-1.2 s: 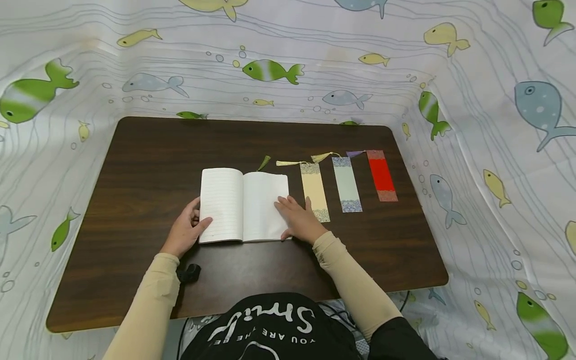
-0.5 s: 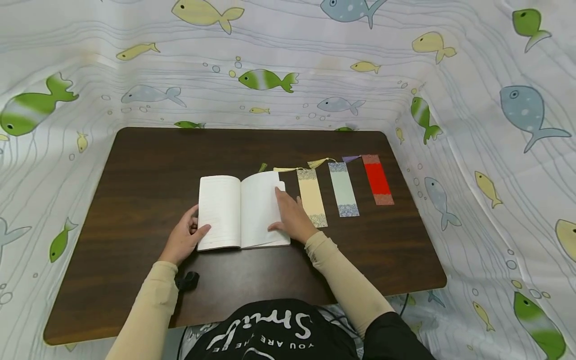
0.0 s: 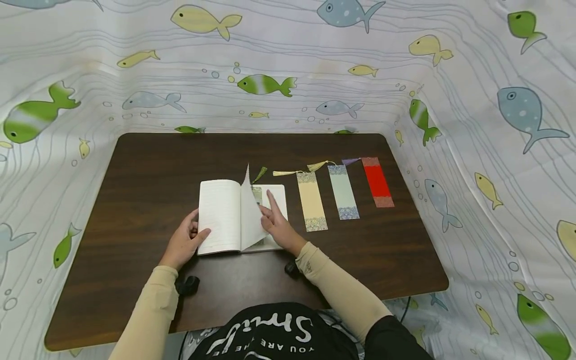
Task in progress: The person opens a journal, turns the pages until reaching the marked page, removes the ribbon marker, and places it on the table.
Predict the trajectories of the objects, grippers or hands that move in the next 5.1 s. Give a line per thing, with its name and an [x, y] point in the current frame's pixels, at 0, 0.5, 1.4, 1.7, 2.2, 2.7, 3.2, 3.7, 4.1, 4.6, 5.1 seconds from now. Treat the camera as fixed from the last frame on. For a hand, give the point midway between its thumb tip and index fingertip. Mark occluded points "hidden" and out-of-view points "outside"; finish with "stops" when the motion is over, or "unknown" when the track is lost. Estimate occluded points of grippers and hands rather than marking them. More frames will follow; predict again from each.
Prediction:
dark blue bookmark with green tassel: [256, 198] [256, 198] [256, 198] [256, 198] [249, 220] [247, 218] [249, 216] [252, 215] [279, 217] [327, 227] [385, 253]
right hand: [256, 204] [224, 245] [249, 218] [259, 213] [249, 210] [247, 213] [248, 217] [256, 208] [282, 211] [333, 224] [393, 252]

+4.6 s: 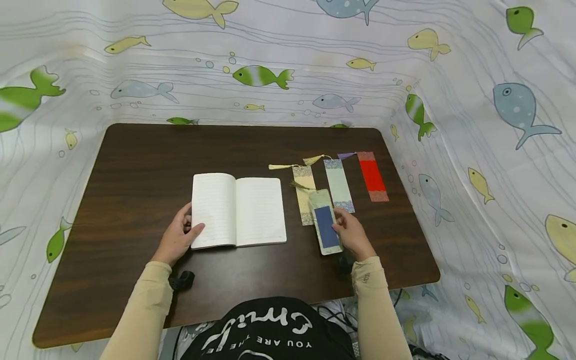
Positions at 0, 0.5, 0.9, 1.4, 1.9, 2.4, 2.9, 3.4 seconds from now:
journal with brown cover: [237, 211] [238, 210] [237, 211] [236, 210] [236, 211] [236, 213] [238, 211] [260, 211]
dark blue bookmark with green tassel: [325, 222] [381, 247] [392, 250] [396, 251] [400, 253] stops
left hand: [189, 213] [190, 212] [190, 212] [189, 213] [189, 213] [189, 214] [194, 207] [257, 228]
right hand: [329, 219] [388, 246] [401, 249] [406, 250] [372, 228] [273, 225] [273, 228] [276, 224]

